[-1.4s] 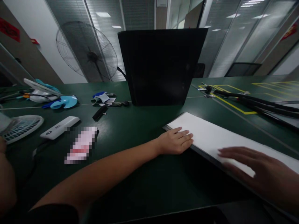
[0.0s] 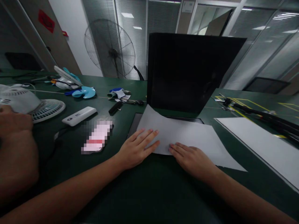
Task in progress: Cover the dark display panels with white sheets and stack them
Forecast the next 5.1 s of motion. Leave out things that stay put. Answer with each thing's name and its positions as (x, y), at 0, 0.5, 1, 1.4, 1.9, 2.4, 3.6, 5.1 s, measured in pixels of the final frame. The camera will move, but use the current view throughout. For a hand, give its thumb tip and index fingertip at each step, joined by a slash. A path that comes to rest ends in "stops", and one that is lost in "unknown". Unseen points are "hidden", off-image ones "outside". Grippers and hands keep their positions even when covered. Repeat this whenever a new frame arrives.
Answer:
thin translucent white sheet: (182, 137) (174, 134) (174, 134) (174, 134) hidden hidden hidden hidden
thin translucent white sheet: (259, 142) (259, 142) (222, 139) (197, 136) (172, 134) (173, 134) (173, 134) hidden
stiff bright white sheet: hidden hidden hidden (255, 139) (255, 139) hidden (175, 132) (176, 134)
left hand: (148, 150)/(157, 143) (147, 153)/(151, 145) (146, 153)/(152, 144) (146, 151)/(159, 138) (145, 152)/(150, 145) (145, 152)/(148, 142) (145, 152)/(150, 143) (145, 150)/(145, 133)
right hand: (180, 157)/(170, 150) (214, 126)/(215, 121) unknown

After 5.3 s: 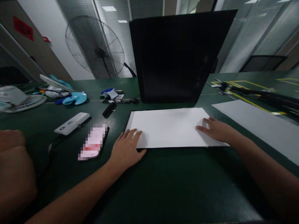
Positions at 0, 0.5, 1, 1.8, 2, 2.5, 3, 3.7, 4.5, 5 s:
dark display panel: hidden hidden hidden hidden hidden hidden hidden hidden (268, 157) (222, 152)
stiff bright white sheet: (172, 127) (168, 127) (265, 119) stops
thin translucent white sheet: (259, 123) (259, 123) (274, 127) (185, 130) (175, 127) (171, 127) (171, 126) (178, 128) (293, 134) (281, 119)
left hand: (143, 148)/(141, 132) (143, 148)/(141, 132) (143, 148)/(141, 132) (143, 149)/(137, 120) (143, 148)/(141, 134) (144, 148)/(139, 133) (144, 148)/(139, 133) (148, 150)/(151, 150) (228, 133)/(242, 132) (169, 157)/(182, 150)
right hand: (197, 126)/(204, 119) (193, 125)/(200, 119) (234, 118)/(237, 119) (173, 145)/(168, 141) (168, 149)/(162, 143) (203, 121)/(212, 124) (181, 152)/(171, 133) (197, 153)/(188, 150) (255, 144)/(245, 131) (255, 128)/(250, 125)

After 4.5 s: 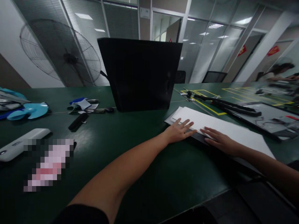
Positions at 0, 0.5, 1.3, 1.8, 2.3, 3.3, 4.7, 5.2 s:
dark display panel: (213, 148) (180, 150) (141, 140) (141, 140) (141, 140) (141, 140) hidden hidden
stiff bright white sheet: (197, 122) (197, 122) (197, 122) (197, 122) (197, 122) (215, 123) (137, 140) (135, 138)
thin translucent white sheet: (222, 129) (219, 119) (149, 137) (144, 139) (143, 139) (141, 140) hidden hidden
left hand: (187, 134)/(195, 131) (139, 164)/(152, 155) (109, 166)/(117, 162) (106, 170)/(109, 158) (107, 170)/(115, 156) (107, 170)/(114, 157) (108, 165)/(111, 159) (109, 164)/(108, 145)
right hand: (205, 139)/(200, 130) (207, 127)/(205, 125) (140, 159)/(135, 157) (142, 163)/(136, 159) (138, 167)/(131, 159) (190, 120)/(192, 119) (134, 168)/(130, 161) (139, 158)/(132, 156)

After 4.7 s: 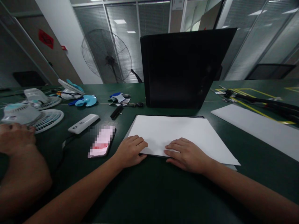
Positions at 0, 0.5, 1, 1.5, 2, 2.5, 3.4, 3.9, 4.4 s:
thin translucent white sheet: (259, 128) (259, 128) (259, 128) (259, 128) (259, 128) (259, 128) (263, 128) (189, 134) (177, 129)
left hand: (144, 153)/(146, 148) (144, 152)/(143, 135) (144, 153)/(144, 132) (144, 152)/(142, 131) (144, 151)/(143, 133) (144, 152)/(145, 136) (148, 151)/(148, 143) (149, 149)/(154, 140) (148, 149)/(147, 140)
right hand: (169, 162)/(164, 154) (173, 154)/(166, 150) (173, 155)/(165, 151) (175, 155)/(164, 150) (175, 155)/(164, 150) (206, 121)/(204, 115) (223, 118)/(227, 119) (175, 150)/(168, 146) (173, 152)/(165, 142)

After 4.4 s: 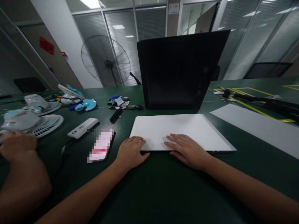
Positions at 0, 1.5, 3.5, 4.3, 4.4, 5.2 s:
thin translucent white sheet: (257, 126) (257, 126) (208, 137) (176, 132) (175, 132) (172, 132)
thin translucent white sheet: (175, 131) (174, 132) (156, 132) hidden hidden hidden
left hand: (147, 152)/(146, 143) (147, 149)/(139, 133) (137, 136)/(135, 131) (141, 142)/(138, 133) stops
right hand: (173, 154)/(164, 144) (215, 129)/(212, 124) (194, 145)/(183, 141) (173, 154)/(165, 150) (175, 147)/(170, 135) (196, 132)/(208, 126)

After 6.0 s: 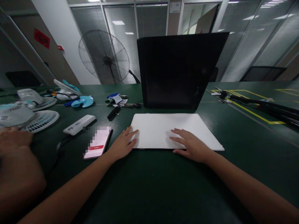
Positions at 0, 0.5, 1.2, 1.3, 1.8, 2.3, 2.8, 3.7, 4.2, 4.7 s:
dark display panel: hidden hidden (171, 140) (172, 139) (173, 142) (228, 189) (261, 164) (186, 151) (180, 142) (150, 131)
thin translucent white sheet: (170, 130) (170, 130) (170, 125) (171, 124) (172, 127) (245, 164) (281, 140) (265, 124) (262, 124) hidden
left hand: (137, 139)/(137, 131) (136, 139)/(136, 130) (144, 147)/(145, 135) (142, 144)/(145, 134) (141, 142)/(145, 141) (180, 158)/(185, 156) (223, 141)/(235, 140) (141, 161)/(155, 153) (149, 170)/(157, 151) (140, 141)/(139, 125)
right hand: (175, 152)/(169, 138) (177, 152)/(174, 152) (182, 146)/(176, 144) (182, 146)/(176, 143) (181, 146)/(177, 144) (274, 219)/(238, 201) (262, 156)/(253, 145) (243, 132)/(242, 130) (246, 132)/(244, 133) unknown

